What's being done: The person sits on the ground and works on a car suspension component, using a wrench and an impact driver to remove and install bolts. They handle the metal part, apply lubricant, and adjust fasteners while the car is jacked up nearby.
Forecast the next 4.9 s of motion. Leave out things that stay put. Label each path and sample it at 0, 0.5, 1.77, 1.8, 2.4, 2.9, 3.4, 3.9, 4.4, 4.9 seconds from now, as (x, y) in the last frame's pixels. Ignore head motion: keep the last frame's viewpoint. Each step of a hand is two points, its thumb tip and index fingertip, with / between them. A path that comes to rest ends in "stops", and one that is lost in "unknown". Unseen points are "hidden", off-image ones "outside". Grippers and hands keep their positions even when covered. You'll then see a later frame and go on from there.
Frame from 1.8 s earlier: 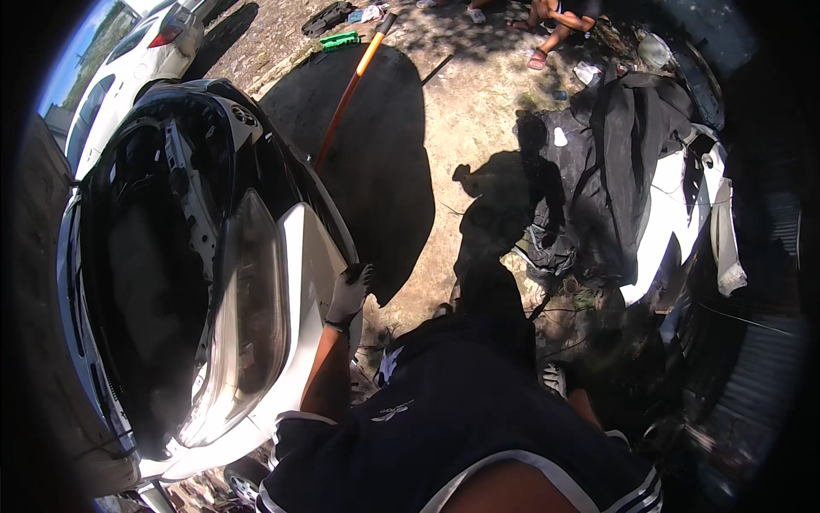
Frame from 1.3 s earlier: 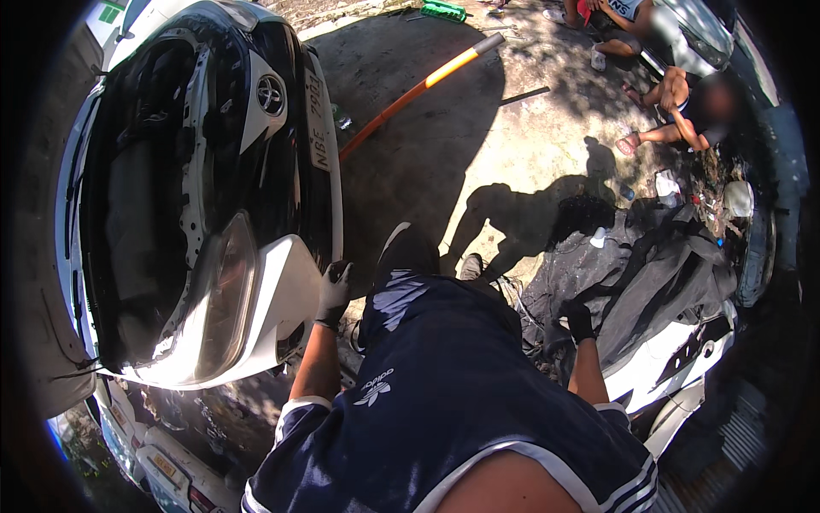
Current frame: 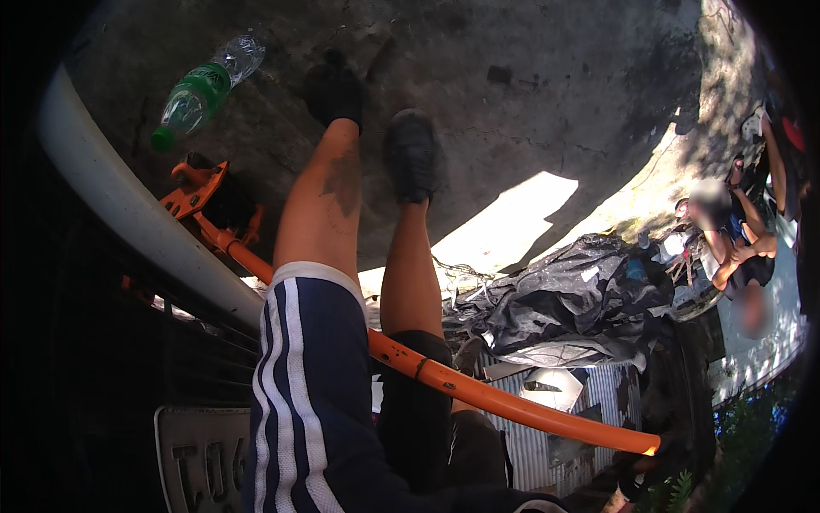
left hand: (341, 68)/(333, 72) (335, 61)/(332, 62) (404, 129)/(397, 132) (406, 128)/(399, 133) (648, 353)/(615, 378) (598, 479)/(588, 481) (574, 440)/(570, 434) (518, 430)/(522, 434) (440, 426)/(444, 426) (385, 421)/(388, 421)
right hand: (671, 418)/(680, 409) (677, 404)/(683, 398) (666, 420)/(675, 423) (666, 419)/(675, 423) (666, 406)/(677, 401) (589, 451)/(597, 440) (563, 455)/(568, 449) (452, 451)/(454, 444) (371, 438)/(373, 431) (369, 413)/(369, 407)

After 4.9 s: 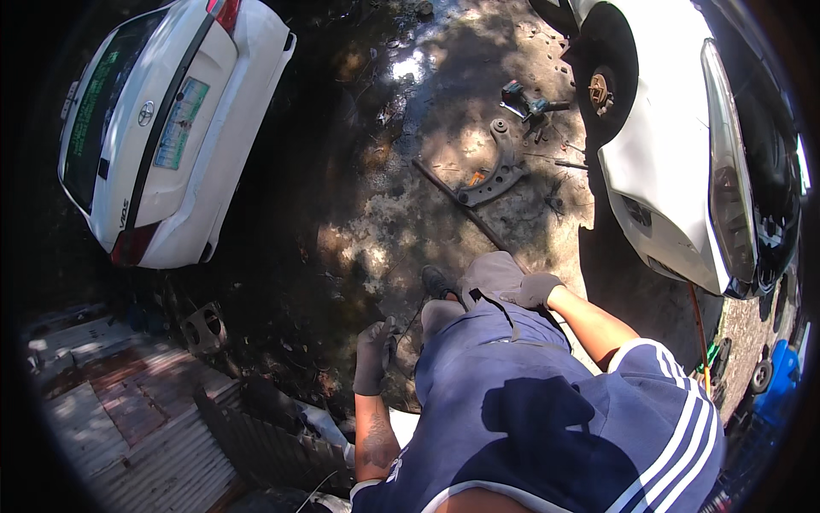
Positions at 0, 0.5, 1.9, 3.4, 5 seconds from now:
grey metal suspension control arm: (500, 180) (500, 180) (500, 180) (500, 180) (467, 156)
left hand: (393, 321)/(396, 329) (363, 178)/(358, 192) (486, 108)/(479, 104) (523, 186)/(524, 194) (468, 134)/(471, 141)
right hand: (508, 293)/(530, 294) (453, 215)/(461, 230) (452, 158)/(447, 168) (509, 203)/(515, 205) (459, 165)/(471, 173)

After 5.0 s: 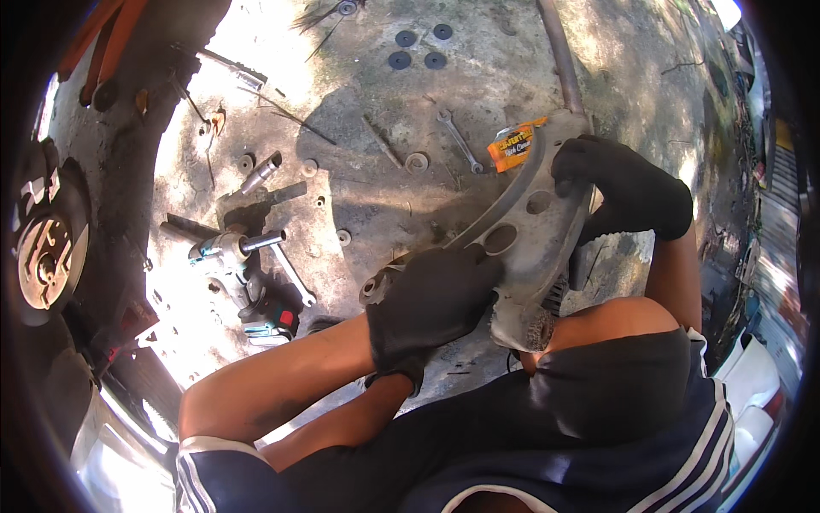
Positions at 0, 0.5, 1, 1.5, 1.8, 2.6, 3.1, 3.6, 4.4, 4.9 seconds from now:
long metal bolt: (382, 141) (382, 141) (427, 97) hidden hidden (556, 113) (543, 95) (541, 118) (526, 106) hidden
black rubber washer: (405, 38) (405, 38) (405, 38) (405, 38) (405, 38) (457, 71) (511, 84) hidden hidden hidden
left hand: (481, 300)/(487, 276) (483, 294)/(490, 261) (471, 295)/(487, 264) (473, 302)/(481, 271) (411, 194)/(398, 173) (448, 56)/(464, 57) (500, 42)/(530, 81) (398, 103)/(397, 100) (359, 143)/(349, 138) (410, 194)/(404, 175)
right hand: (582, 233)/(572, 186) (429, 135)/(397, 135) (458, 92)/(448, 81) (580, 210)/(570, 200) (589, 198)/(578, 190) (573, 138)/(570, 115) (553, 126)/(560, 101) (559, 120)/(556, 112) (543, 125)/(537, 116) (604, 107)/(606, 99)

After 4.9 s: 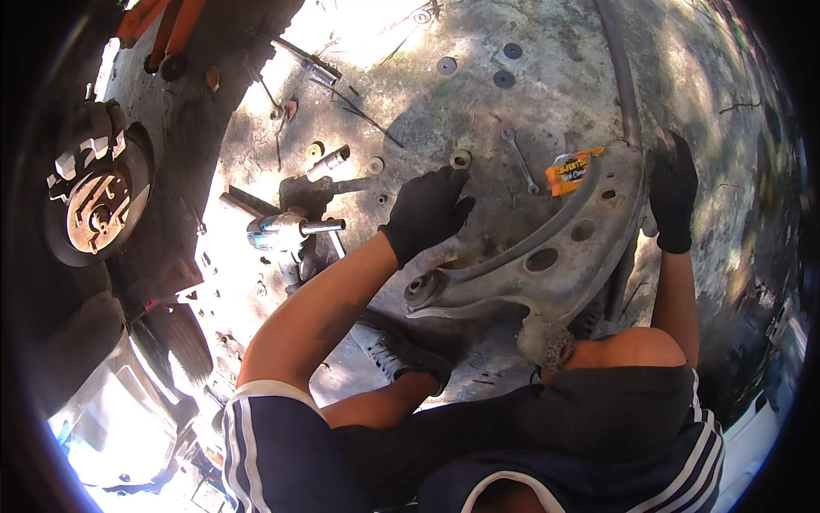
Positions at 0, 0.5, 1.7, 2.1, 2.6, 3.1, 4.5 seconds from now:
long metal bolt: hidden hidden (485, 168) (487, 151) (493, 153) (503, 161) (513, 156)
thick silver metal washer: (375, 165) (375, 165) (375, 165) (375, 165) (404, 160) (457, 151) (536, 160)
left hand: (468, 204)/(464, 185) (457, 177)/(450, 149) (441, 184)/(461, 144) (345, 131)/(356, 133) (384, 167)/(382, 152) (416, 155)/(434, 133) (440, 125)/(464, 109)
right hand: (658, 144)/(661, 136) (654, 167)/(662, 162) (518, 202)/(518, 176) (528, 188)/(540, 178) (529, 186)/(530, 165) (533, 188)/(532, 161) (531, 194)/(527, 136)

